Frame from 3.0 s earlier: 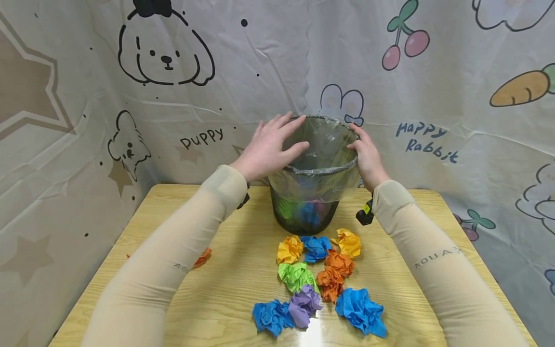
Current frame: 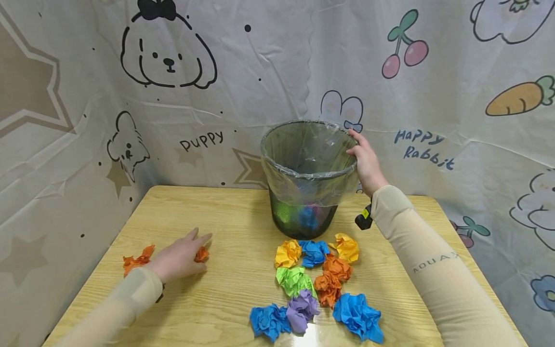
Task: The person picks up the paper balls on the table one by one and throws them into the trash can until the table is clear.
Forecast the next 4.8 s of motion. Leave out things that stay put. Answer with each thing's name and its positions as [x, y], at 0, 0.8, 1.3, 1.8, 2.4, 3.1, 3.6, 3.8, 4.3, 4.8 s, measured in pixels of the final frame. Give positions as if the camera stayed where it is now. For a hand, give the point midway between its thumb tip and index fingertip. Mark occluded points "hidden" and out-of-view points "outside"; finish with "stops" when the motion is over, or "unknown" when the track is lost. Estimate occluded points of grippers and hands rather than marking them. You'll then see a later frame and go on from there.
orange paper ball: [200, 255] [203, 257] [204, 255] [210, 235] [208, 199] [226, 153] [255, 137] [266, 132] [299, 137] [303, 143]
left hand: [207, 248] [209, 255] [209, 254] [213, 231] [216, 193] [235, 149] [262, 134] [272, 129] [303, 133] [307, 138]

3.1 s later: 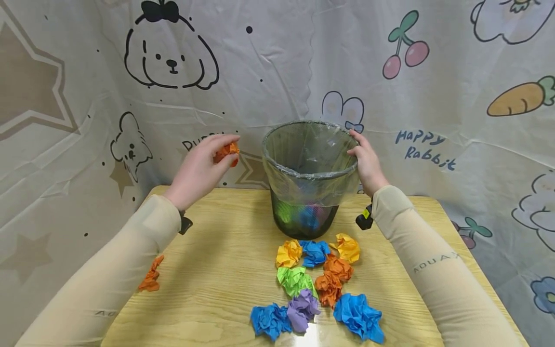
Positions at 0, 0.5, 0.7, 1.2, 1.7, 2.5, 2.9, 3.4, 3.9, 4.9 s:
orange paper ball: [227, 152] [256, 137] [267, 132] [299, 137] [303, 143] [295, 212] stops
left hand: [236, 149] [263, 134] [273, 130] [304, 133] [308, 138] [310, 137] [298, 135] [268, 139] unknown

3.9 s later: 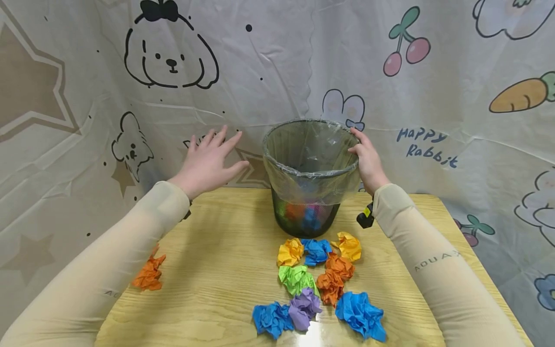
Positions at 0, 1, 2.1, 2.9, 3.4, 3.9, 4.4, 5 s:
orange paper ball: [149, 273] [149, 273] [153, 270] [162, 257] [177, 232] [191, 206] [210, 170] [244, 131]

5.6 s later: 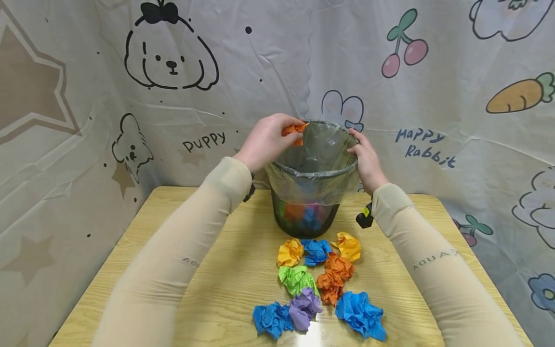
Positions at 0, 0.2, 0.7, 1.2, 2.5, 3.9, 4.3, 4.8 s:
orange paper ball: [295, 132] [301, 135] [297, 154] hidden hidden hidden hidden hidden
black mesh trash can with plastic liner: [309, 179] [309, 179] [309, 179] [309, 179] [285, 182] stops
left hand: [296, 134] [303, 136] [303, 130] [276, 122] [245, 130] [236, 133] stops
right hand: [343, 140] [343, 140] [343, 139] [343, 139] [317, 140] [323, 142] [334, 172] [340, 236]

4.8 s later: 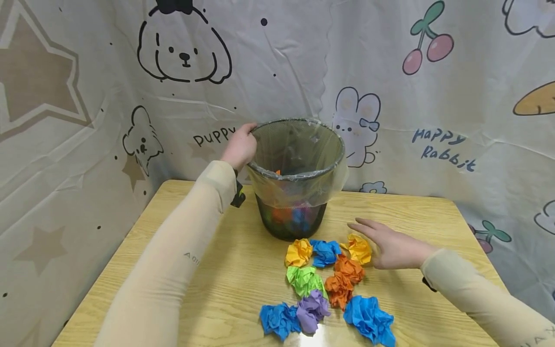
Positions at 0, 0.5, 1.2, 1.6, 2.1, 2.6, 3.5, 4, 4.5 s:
yellow paper ball: [358, 250] [359, 252] [360, 252] [362, 253] [361, 254] [368, 239] [379, 174] [356, 131] [314, 130]
right hand: [351, 238] [346, 249] [349, 250] [351, 250] [352, 250] [355, 235] [365, 171] [342, 131] [303, 132]

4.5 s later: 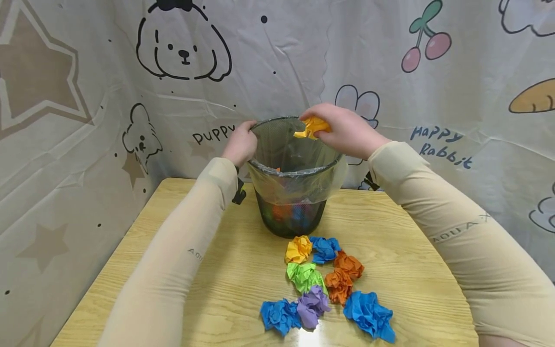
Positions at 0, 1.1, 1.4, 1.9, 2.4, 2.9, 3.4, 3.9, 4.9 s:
right hand: [302, 129] [289, 131] [291, 131] unknown

